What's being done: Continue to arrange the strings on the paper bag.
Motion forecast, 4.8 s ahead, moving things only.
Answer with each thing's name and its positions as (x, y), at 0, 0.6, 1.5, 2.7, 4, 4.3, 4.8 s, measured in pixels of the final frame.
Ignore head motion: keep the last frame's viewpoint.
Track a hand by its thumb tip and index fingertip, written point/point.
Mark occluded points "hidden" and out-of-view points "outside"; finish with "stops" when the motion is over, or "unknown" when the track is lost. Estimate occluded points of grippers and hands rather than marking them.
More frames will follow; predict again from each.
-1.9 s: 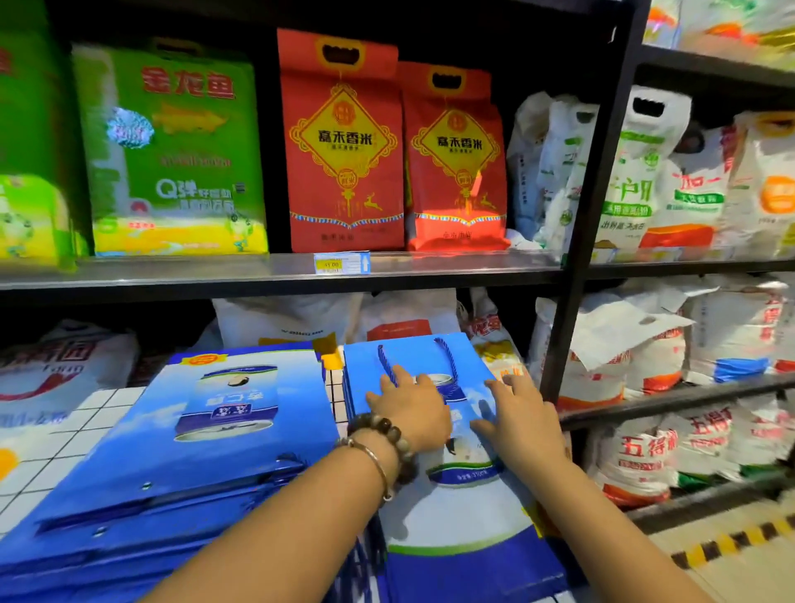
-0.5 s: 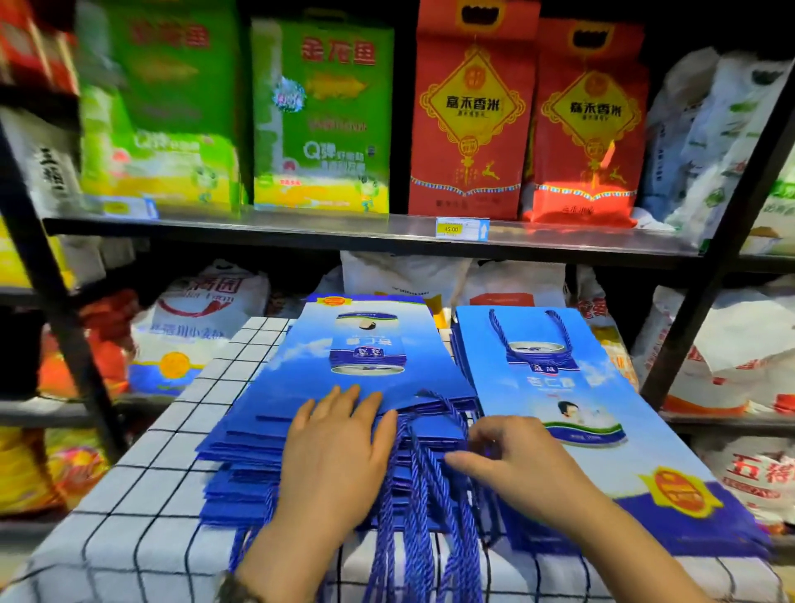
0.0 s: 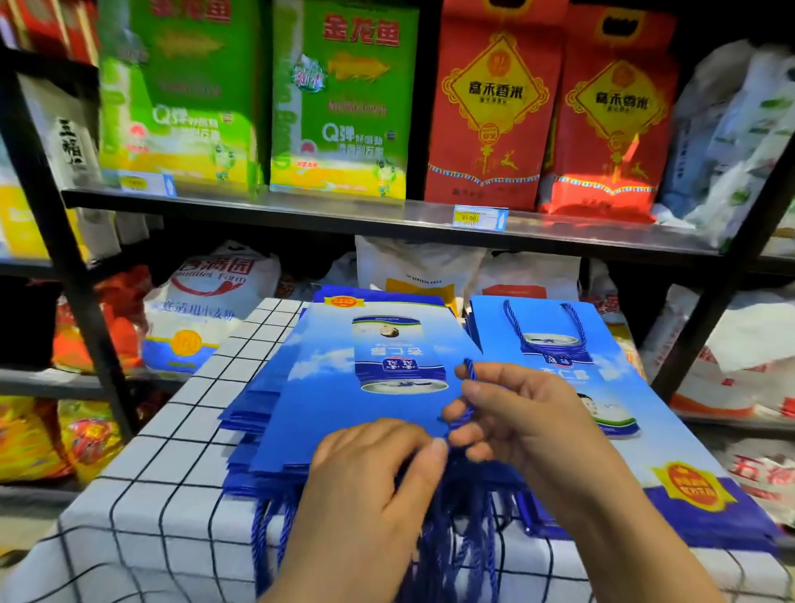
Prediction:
blue paper gift bag with rope handles: (385, 373) (407, 379) (366, 373) (365, 373) (380, 372) (387, 374) (389, 371)
left hand: (455, 451)/(450, 471) (364, 341)/(381, 363) (349, 458)/(349, 444) (343, 443)/(349, 440) (362, 405)/(362, 399) (316, 378)/(330, 367) (260, 361)/(261, 321)
right hand: (452, 388)/(445, 381) (362, 451)/(373, 444) (365, 421)/(373, 410) (360, 436)/(362, 426) (384, 439)/(367, 405) (393, 448)/(377, 420) (338, 429)/(332, 397)

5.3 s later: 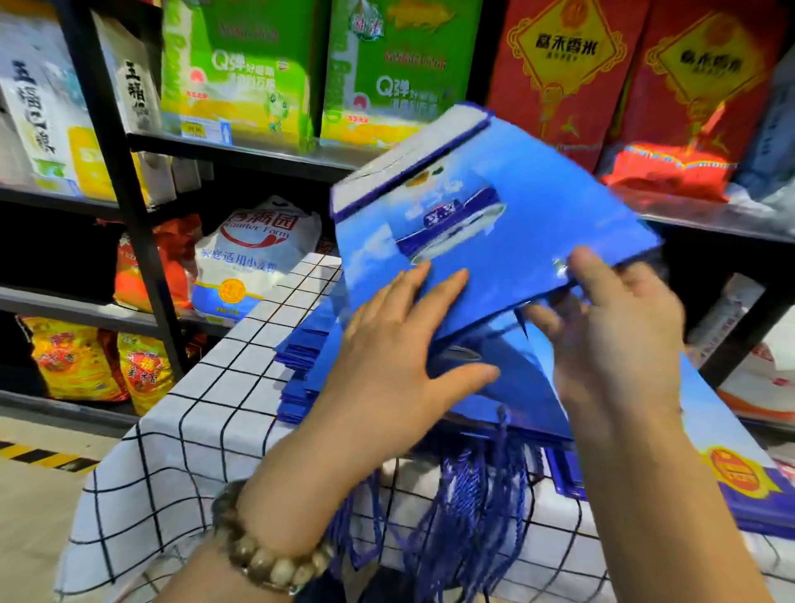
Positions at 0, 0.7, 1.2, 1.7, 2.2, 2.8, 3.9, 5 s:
blue paper gift bag with rope handles: (478, 224) (425, 330) (425, 328) (404, 325) (413, 333) (405, 331) (402, 321) (411, 321)
left hand: (495, 365)/(473, 257) (391, 384)/(404, 339) (420, 343)/(422, 302) (479, 393)/(479, 404) (469, 253)/(492, 280) (446, 394)/(447, 368) (456, 401)/(442, 414) (434, 336)/(455, 323)
right hand: (564, 250)/(568, 232) (430, 402)/(423, 352) (419, 365)/(422, 386) (464, 281)/(458, 306) (460, 361)/(464, 369) (466, 377)/(473, 363) (476, 369)/(449, 334) (447, 427)/(439, 381)

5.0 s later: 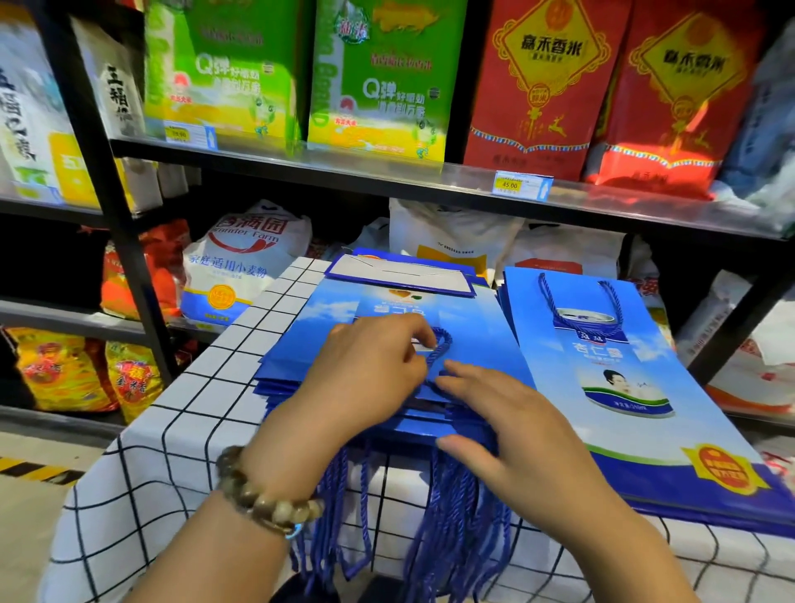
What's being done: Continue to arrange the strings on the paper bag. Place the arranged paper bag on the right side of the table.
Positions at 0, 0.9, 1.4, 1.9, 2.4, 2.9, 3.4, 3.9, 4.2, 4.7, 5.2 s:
blue paper gift bag with rope handles: (397, 326) (441, 218) (577, 50) (652, 353) (603, 381) (599, 389) (617, 379) stops
left hand: (422, 340)/(442, 326) (314, 236)/(325, 210) outside (559, 267)/(539, 216) (590, 374)/(562, 348) (582, 379)/(564, 348) (584, 349)/(584, 317) (402, 424)/(417, 374) (393, 414)/(416, 372) (451, 414)/(437, 427) (445, 381)/(440, 406)
right hand: (435, 434)/(427, 386) (582, 188)/(664, 103) (682, 156)/outside (695, 339)/(711, 328) (643, 358)/(679, 337) (584, 377)/(600, 346) (598, 362)/(594, 358) (508, 508)/(465, 422) (483, 462)/(465, 438) (460, 375)/(487, 411) (453, 428)/(455, 437)

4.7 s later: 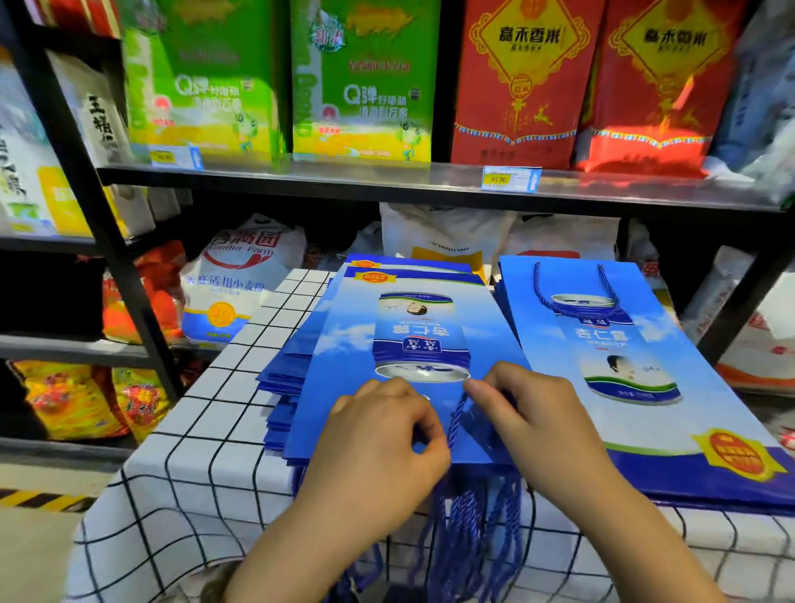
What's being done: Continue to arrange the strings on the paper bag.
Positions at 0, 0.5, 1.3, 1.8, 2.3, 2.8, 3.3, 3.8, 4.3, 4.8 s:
left hand: (450, 421)/(438, 436) (442, 388)/(439, 413) (490, 447)/(465, 420) (400, 298)/(406, 334) (412, 260)/(427, 292) (348, 483)/(371, 412) (353, 416)/(345, 435) (393, 447)/(362, 470) (376, 442)/(361, 467) (385, 392)/(368, 408)
right hand: (457, 380)/(488, 415) (454, 435)/(458, 444) (465, 408)/(499, 439) (446, 386)/(459, 406) (352, 403)/(357, 430) (383, 410)/(392, 402) (381, 417)/(373, 428) (394, 426)/(361, 417) (401, 427)/(366, 403) (404, 437)/(387, 414)

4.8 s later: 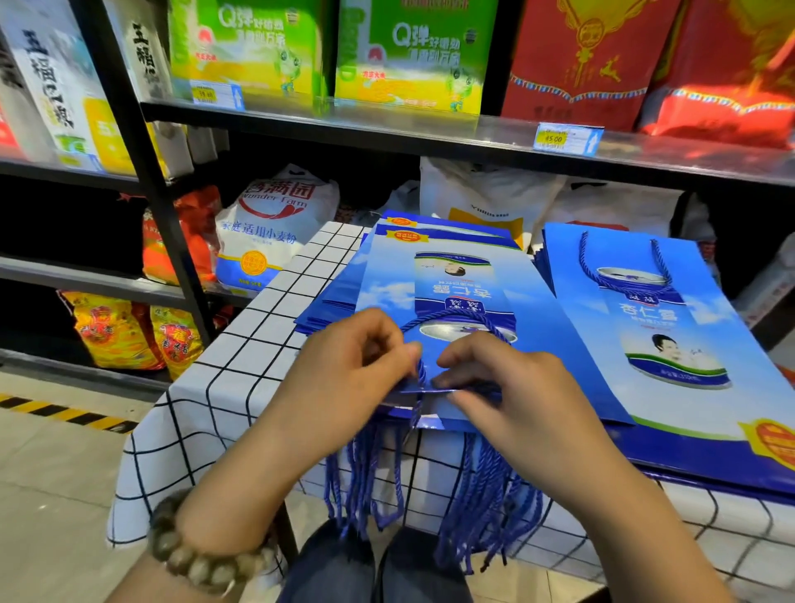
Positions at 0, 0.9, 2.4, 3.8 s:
blue paper gift bag with rope handles: (462, 313) (480, 299) (427, 296) (426, 294)
left hand: (427, 343)/(407, 357) (347, 277)/(351, 292) (370, 335)/(368, 342) (483, 274)/(473, 215)
right hand: (440, 390)/(429, 364) (447, 310)/(442, 298) (411, 348)/(403, 329) (493, 299)/(497, 310)

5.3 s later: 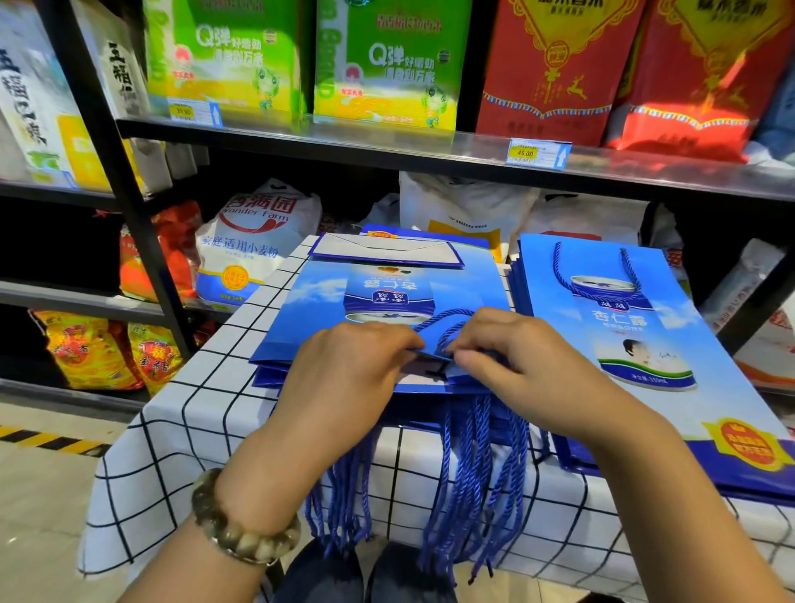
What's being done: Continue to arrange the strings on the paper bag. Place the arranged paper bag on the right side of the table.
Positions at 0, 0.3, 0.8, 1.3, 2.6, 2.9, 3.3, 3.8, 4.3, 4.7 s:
blue paper gift bag with rope handles: (389, 308) (390, 305) (395, 305) (402, 309) (427, 71) (622, 86) (647, 329) (625, 344) (629, 356) (658, 351)
left hand: (417, 351)/(423, 352) (448, 369)/(425, 393) (457, 355)/(427, 378) (438, 314)/(439, 300) unknown
right hand: (446, 352)/(440, 361) (456, 354)/(435, 348) (465, 362)/(449, 355) (470, 381)/(465, 362) (532, 187)/(579, 148) (755, 60)/outside (666, 295)/(704, 266) (624, 320)/(638, 283) (597, 342)/(624, 307) (547, 326)/(545, 317)

